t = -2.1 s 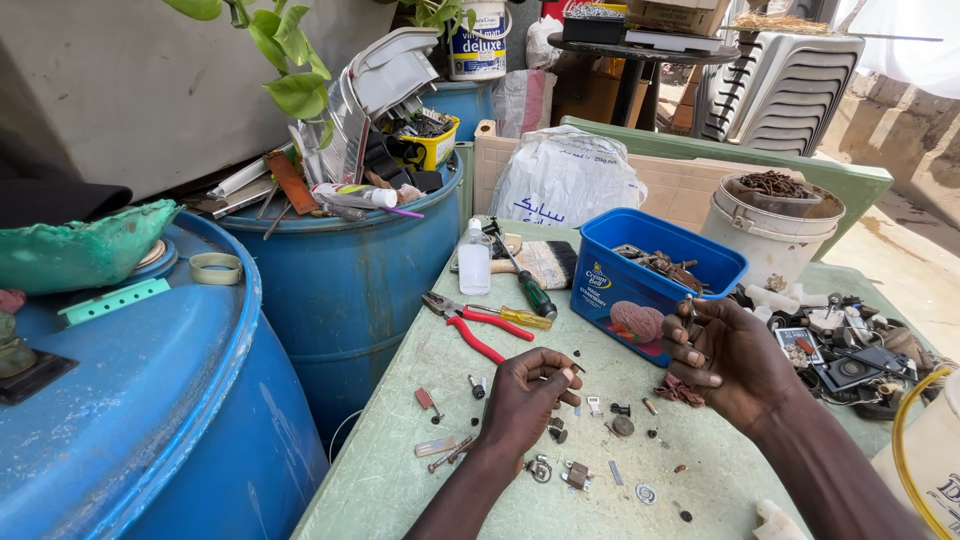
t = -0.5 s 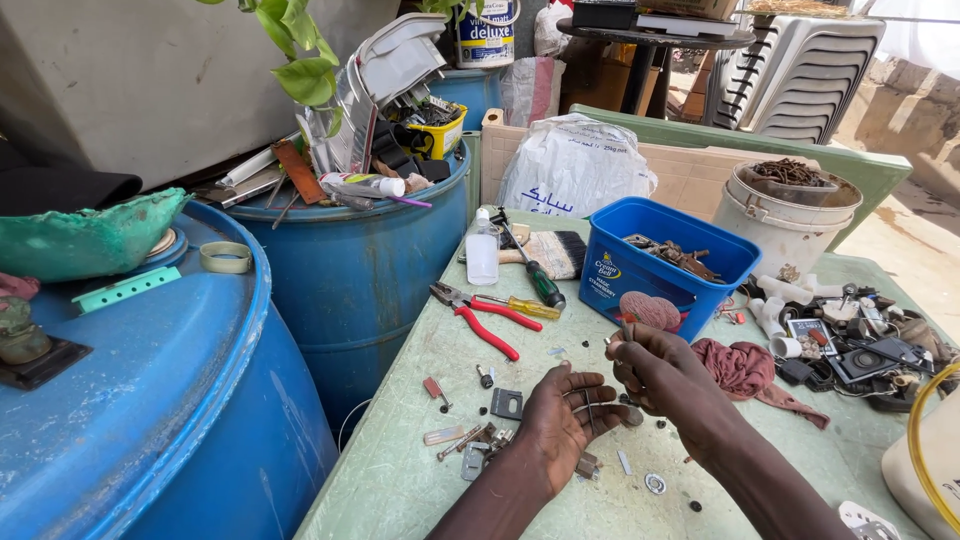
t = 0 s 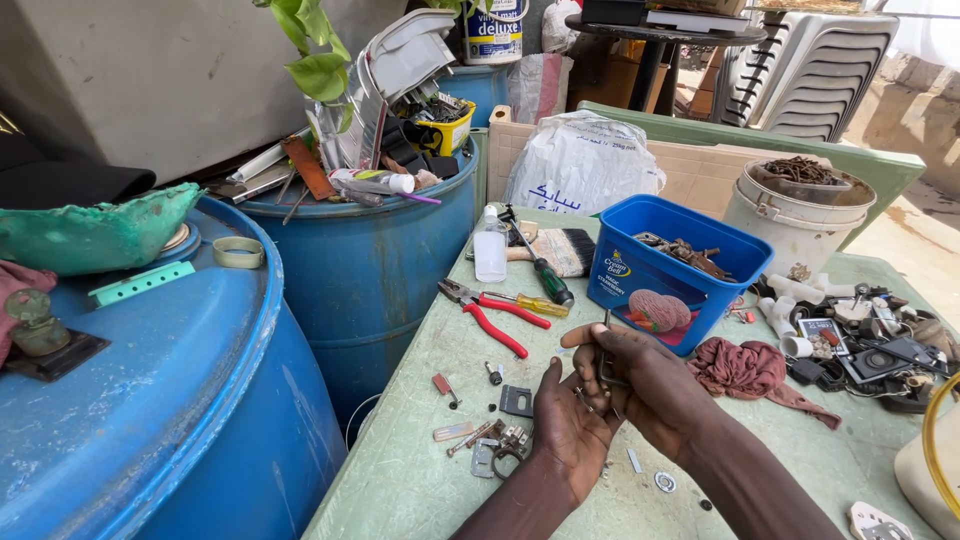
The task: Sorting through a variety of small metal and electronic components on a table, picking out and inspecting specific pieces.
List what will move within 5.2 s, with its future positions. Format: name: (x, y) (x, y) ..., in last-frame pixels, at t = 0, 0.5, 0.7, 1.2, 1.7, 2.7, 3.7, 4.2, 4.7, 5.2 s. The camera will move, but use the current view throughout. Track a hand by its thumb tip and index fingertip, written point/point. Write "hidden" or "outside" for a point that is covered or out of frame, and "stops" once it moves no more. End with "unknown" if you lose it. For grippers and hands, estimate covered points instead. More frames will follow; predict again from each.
small reddish component: (441, 384) (441, 384) (441, 384) (441, 384) (441, 384) hidden hidden (567, 370) (653, 416) (648, 420)
small metal cylinder with black tip: (494, 374) (494, 374) (494, 374) (494, 374) (494, 374) (494, 374) (456, 392) hidden hidden hidden
handful of bent metal scraps: (606, 360) (629, 353) (614, 381) hidden hidden hidden hidden hidden hidden hidden
left hand: (557, 359)/(597, 359) (593, 377)/(606, 352) (597, 384)/(602, 340) (584, 370)/(608, 357) (573, 367)/(604, 373) (478, 356)/(482, 360) (442, 385)/(451, 389) (564, 380)/(566, 374) (646, 420)/(645, 413) (643, 406)/(635, 423)
right hand: (595, 331)/(563, 346) (606, 359)/(605, 376) (590, 385)/(589, 391) (712, 224)/(695, 235) (708, 227)/(709, 240) (828, 428)/(811, 418) (503, 391)/(492, 388) (595, 437)/(591, 390) (632, 433)/(637, 402) (634, 441)/(638, 405)

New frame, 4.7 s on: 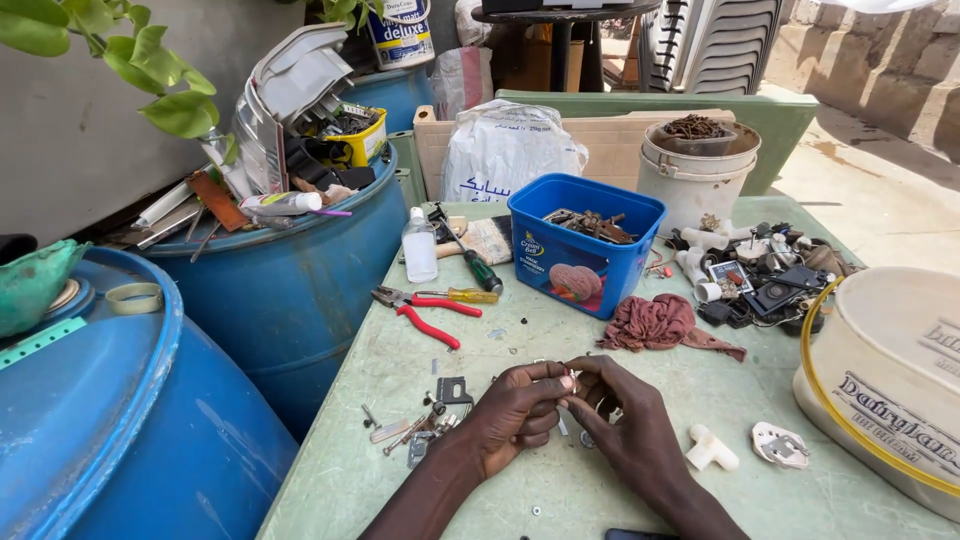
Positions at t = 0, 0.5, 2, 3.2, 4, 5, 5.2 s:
small reddish component: (573, 381) (565, 385) (565, 380) (531, 370) (568, 379) stops
left hand: (574, 385)/(575, 379) (567, 373)/(563, 390) (565, 372)/(571, 388) (525, 364)/(544, 372) (562, 376)/(575, 377) (574, 376)/(583, 378) (570, 372)/(582, 375)
right hand: (563, 400)/(564, 371) (562, 407)/(562, 373) (567, 408)/(573, 405) (532, 442)/(546, 440) (575, 389)/(574, 391) (575, 387)/(586, 385) (605, 359)/(601, 375)

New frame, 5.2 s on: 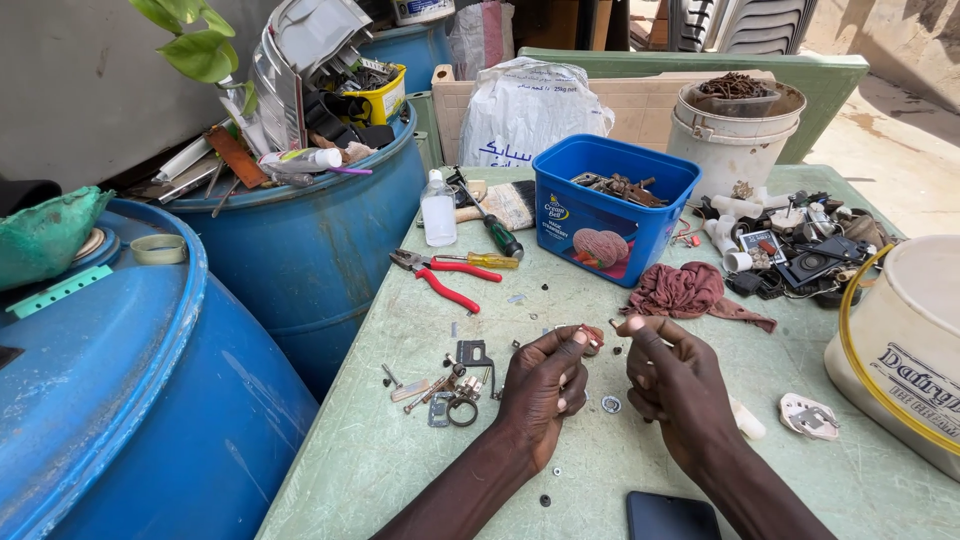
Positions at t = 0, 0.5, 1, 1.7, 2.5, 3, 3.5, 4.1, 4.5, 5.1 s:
small reddish component: (590, 341) (589, 342) (564, 329) (569, 325) (604, 345) hidden hidden hidden hidden hidden
bunch of thin screws and pins: hidden hidden hidden (573, 352) (620, 381) hidden hidden hidden hidden hidden
translucent Dairyland tub lid: (926, 283) (926, 283) (926, 283) (926, 283) (926, 283) (926, 283) (926, 283) outside outside (917, 287)
left hand: (588, 335)/(600, 338) (587, 337)/(592, 347) (561, 327)/(570, 331) (564, 325)/(573, 320) (600, 342)/(610, 339) (588, 338)/(594, 305) (590, 347)/(590, 304) (594, 353)/(599, 311) (545, 332)/(557, 297) (521, 323)/(526, 304)
right hand: (625, 322)/(621, 338) (670, 384)/(661, 323) (611, 327)/(622, 331) (566, 372)/(568, 380) (606, 329)/(596, 364) (642, 127)/(644, 141) (630, 180)/(659, 179) (870, 270)/outside outside (595, 355)/(574, 339)

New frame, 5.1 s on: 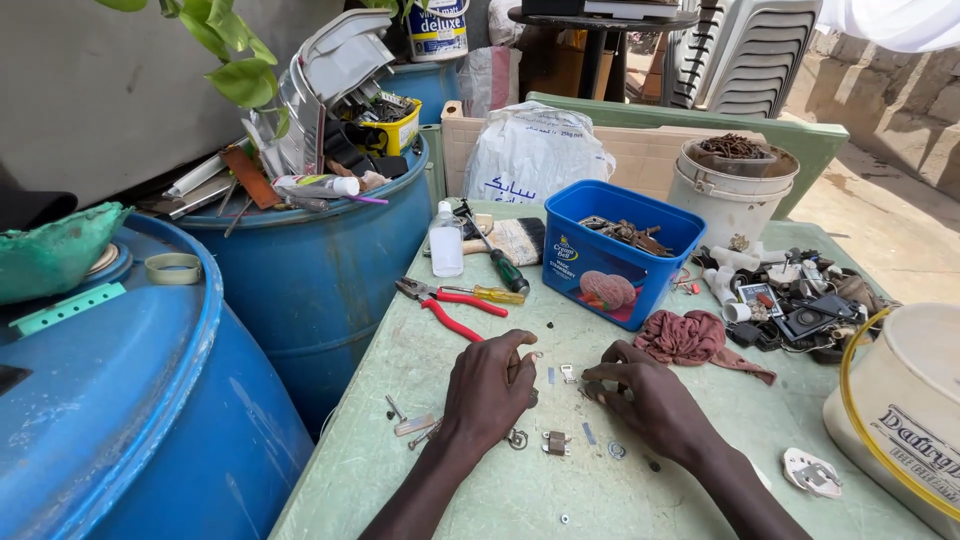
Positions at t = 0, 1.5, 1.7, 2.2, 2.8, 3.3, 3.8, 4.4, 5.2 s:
square metal component with tabs: (555, 442) (555, 447) (560, 449) (583, 402) hidden hidden hidden hidden hidden
flat grey metal strip: (588, 434) (588, 434) (588, 434) (588, 434) (588, 434) (593, 439) (574, 411) hidden hidden
small blue-grey metal strip: (550, 375) (550, 375) (550, 375) (550, 375) (553, 448) (554, 450) (565, 409) hidden hidden
left hand: (531, 358)/(535, 338) (510, 401)/(536, 402) (515, 402)/(540, 395) (565, 399)/(571, 391) (544, 456)/(573, 446) (539, 454)/(566, 451) (574, 414)/(573, 411) (544, 384)/(548, 373) (493, 309)/(504, 296)
right hand: (600, 393)/(578, 376) (559, 446)/(550, 430) (561, 461)/(552, 454) (580, 405)/(575, 411) (594, 425)/(612, 433) (593, 440)/(608, 441) (569, 417)/(576, 411) (598, 397)/(597, 408) (659, 278)/(656, 291)

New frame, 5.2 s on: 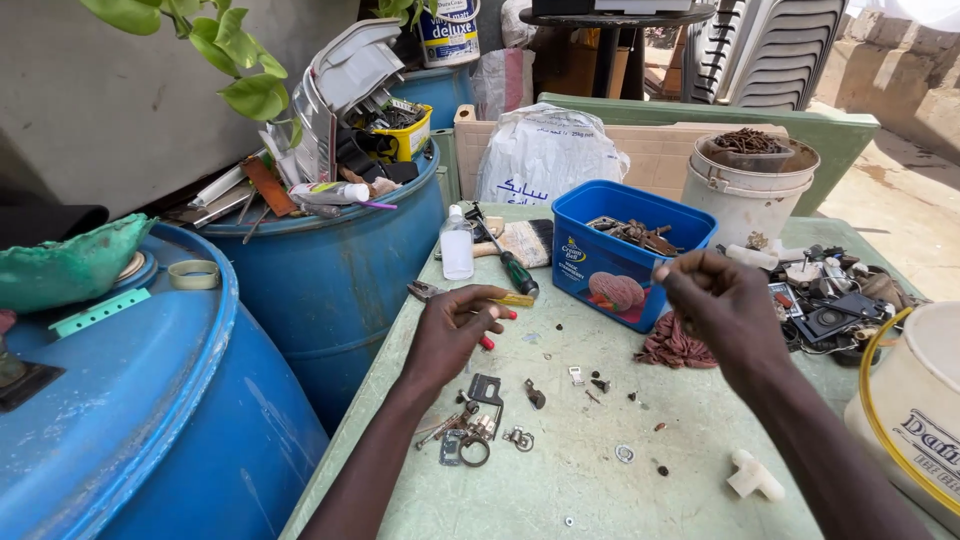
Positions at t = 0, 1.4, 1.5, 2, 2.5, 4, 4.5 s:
left hand: (497, 308)/(508, 295) (461, 373)/(455, 363) stops
right hand: (661, 275)/(659, 287) (483, 351)/(473, 353) (486, 356)/(484, 357) (483, 362)/(488, 360) (493, 344)/(487, 348) (510, 354)/(501, 352) (514, 364)/(507, 353)

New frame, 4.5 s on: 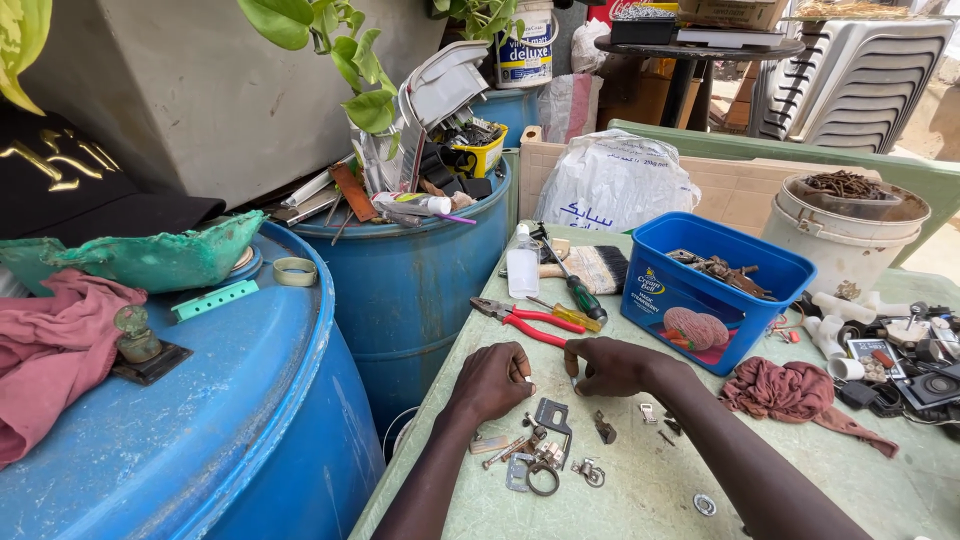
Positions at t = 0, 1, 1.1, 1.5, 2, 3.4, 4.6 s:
left hand: (528, 390)/(524, 382) (568, 373)/(568, 359) (561, 366)/(563, 356) (546, 358)/(550, 348) (546, 357)/(551, 347) (564, 373)/(568, 360) (561, 348)/(558, 337)
right hand: (582, 387)/(573, 376) (566, 375)/(563, 371) (589, 353)/(581, 350) (606, 362)/(595, 352) (604, 365)/(614, 369) (571, 361)/(570, 362) (744, 252)/(755, 254)

